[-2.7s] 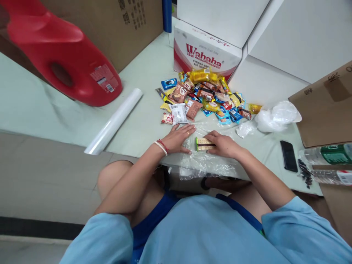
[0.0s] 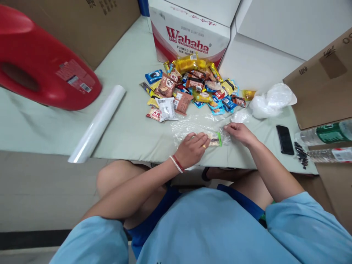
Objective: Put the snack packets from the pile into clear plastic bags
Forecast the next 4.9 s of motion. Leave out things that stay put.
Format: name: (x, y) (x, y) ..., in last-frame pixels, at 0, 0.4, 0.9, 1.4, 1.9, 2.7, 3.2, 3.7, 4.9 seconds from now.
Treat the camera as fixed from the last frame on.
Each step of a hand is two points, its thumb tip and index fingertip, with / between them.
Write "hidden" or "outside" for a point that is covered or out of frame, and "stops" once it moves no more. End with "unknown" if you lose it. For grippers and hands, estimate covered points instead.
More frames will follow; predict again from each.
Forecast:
left hand: (203, 148)/(211, 144) (202, 142)/(207, 140) (202, 142)/(206, 140) (202, 142)/(205, 140) (202, 142)/(205, 140) (201, 142)/(205, 140) (201, 142)/(205, 141) (202, 141)/(204, 140) (203, 141)/(202, 139)
right hand: (224, 129)/(225, 132) (240, 140)/(238, 137) (230, 147)/(227, 142) (232, 140)/(234, 140) (231, 143)/(234, 140) (233, 144)/(236, 136) (246, 134)/(245, 127) (225, 120)/(224, 116) (209, 122)/(213, 123)

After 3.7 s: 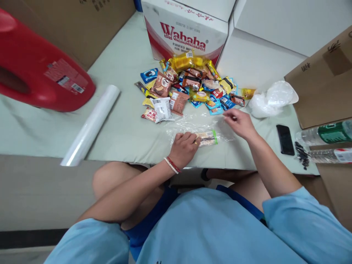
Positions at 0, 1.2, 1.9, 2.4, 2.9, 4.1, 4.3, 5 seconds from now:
clear plastic wrap: (208, 131) (207, 136) (202, 137) (203, 137) (202, 139) (214, 137) (216, 134) (216, 133)
left hand: (199, 142)/(201, 140) (199, 142)/(199, 140) (198, 141)/(197, 137) (188, 135)/(193, 128) (176, 142)/(177, 141) (201, 136)/(206, 132) (204, 136)/(206, 129) (207, 136)/(207, 127)
right hand: (223, 119)/(222, 115) (205, 122)/(209, 123) (203, 140)/(200, 141) (201, 148)/(197, 150) (200, 150)/(195, 145) (224, 142)/(225, 134) (231, 133)/(230, 131) (227, 133)/(225, 131)

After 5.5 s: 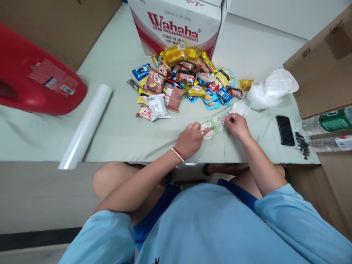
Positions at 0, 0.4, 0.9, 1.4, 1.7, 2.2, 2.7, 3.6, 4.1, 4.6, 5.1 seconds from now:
green and beige snack packet: (207, 130) (209, 130) (202, 134) (195, 137) (192, 143) (202, 142) (201, 136) (322, 63) (294, 85) stops
clear plastic wrap: (213, 127) (212, 128) (203, 133) (198, 135) (195, 141) (203, 140) (202, 137) (313, 73) (286, 72) (286, 72) hidden
left hand: (202, 135)/(209, 129) (203, 135)/(209, 130) (198, 133)/(203, 129) (197, 127)/(195, 127) (200, 133)/(195, 130) (202, 131)/(201, 131) (205, 138)/(197, 132) (199, 138)/(202, 135) (200, 136)/(203, 135) (198, 134)/(201, 134) (196, 132)/(199, 131)
right hand: (223, 118)/(227, 122) (217, 123)/(220, 123) (206, 128)/(203, 130) (201, 136)/(197, 129) (201, 143)/(198, 137) (201, 142)/(206, 137) (205, 140)/(207, 132) (311, 81)/(317, 76) (287, 80)/(289, 84) (293, 83)/(287, 81) (247, 106)/(246, 105)

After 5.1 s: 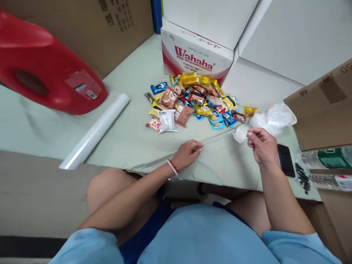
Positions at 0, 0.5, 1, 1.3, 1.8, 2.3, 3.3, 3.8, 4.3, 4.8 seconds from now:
clear plastic wrap: (241, 133) (257, 125) (206, 143) (200, 139) (200, 146) (204, 150) (212, 157) (205, 150) (208, 154) (211, 147)
small folded clear plastic: hidden hidden (230, 150) (229, 147) (238, 147) stops
left hand: (198, 149)/(202, 148) (200, 150)/(201, 148) (203, 148)/(199, 146) (199, 148)/(191, 145) (202, 155)/(199, 151) (204, 152)/(199, 152) (205, 166)/(200, 158) (204, 156)/(196, 154) (201, 147)/(196, 152) (201, 145)/(194, 147)
right hand: (250, 132)/(248, 130) (254, 135)/(255, 135) (204, 153)/(205, 153) (228, 148)/(230, 145) (200, 149)/(202, 144) (204, 153)/(208, 151) (224, 149)/(224, 149) (207, 151)/(209, 148) (210, 152)/(210, 152) (223, 148)/(224, 149)

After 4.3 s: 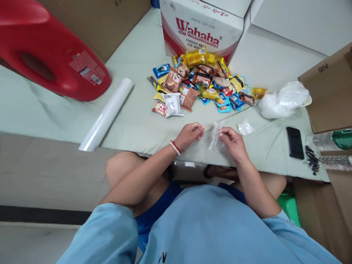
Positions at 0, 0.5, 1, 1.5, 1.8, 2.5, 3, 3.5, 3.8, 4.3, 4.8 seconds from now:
clear plastic wrap: (216, 136) (219, 130) (218, 135) (220, 137) (222, 129) (219, 133) (219, 132) (214, 135) (209, 131) (211, 126) (208, 126)
left hand: (209, 129)/(204, 135) (209, 127)/(202, 130) (214, 134)/(210, 130) (216, 136)/(210, 133) (202, 124)/(198, 121) (193, 120)/(190, 112) (194, 121)/(195, 114) (189, 124)/(189, 122) (180, 120)/(181, 112) (194, 131)/(199, 126) (191, 127)/(190, 121)
right hand: (218, 135)/(217, 134) (232, 130)/(233, 131) (225, 130)/(226, 129) (228, 129)/(230, 128) (245, 128)/(247, 128) (246, 139)/(247, 138) (203, 132)/(205, 130) (229, 109)/(232, 111) (210, 108)/(210, 109) (207, 89)/(205, 88) (221, 143)/(218, 141)

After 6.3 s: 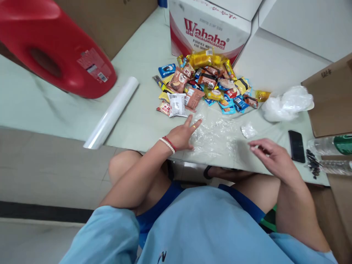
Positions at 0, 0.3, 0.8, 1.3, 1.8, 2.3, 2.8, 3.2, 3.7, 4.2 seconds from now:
clear plastic wrap: (215, 136) (219, 137) (220, 143) (217, 145) (213, 145) (209, 144) (212, 144) (211, 144) (209, 145) (205, 145)
dark blue snack packet: (240, 103) (240, 103) (240, 103) (240, 103) (256, 100) (219, 133) (212, 136) (212, 136) (212, 136) (205, 139)
brown snack packet: (251, 102) (251, 102) (251, 102) (251, 102) (251, 102) (251, 102) (251, 102) (252, 103) (211, 135) (209, 134)
left hand: (191, 150)/(201, 121) (189, 144)/(200, 120) (206, 133)/(208, 131) (206, 139)/(202, 122) (203, 149)/(201, 121) (196, 153)/(198, 124) (194, 154)/(199, 124) (195, 153)/(201, 123) (195, 153)/(200, 123) (191, 147)/(200, 119)
right hand: (248, 152)/(244, 148) (195, 149)/(188, 144) (184, 160)/(183, 152) (233, 132)/(227, 129) (246, 106)/(252, 97) (221, 138)/(218, 128) (239, 115)/(237, 105) (249, 109)/(252, 101) (215, 143)/(208, 129) (211, 144)/(207, 125)

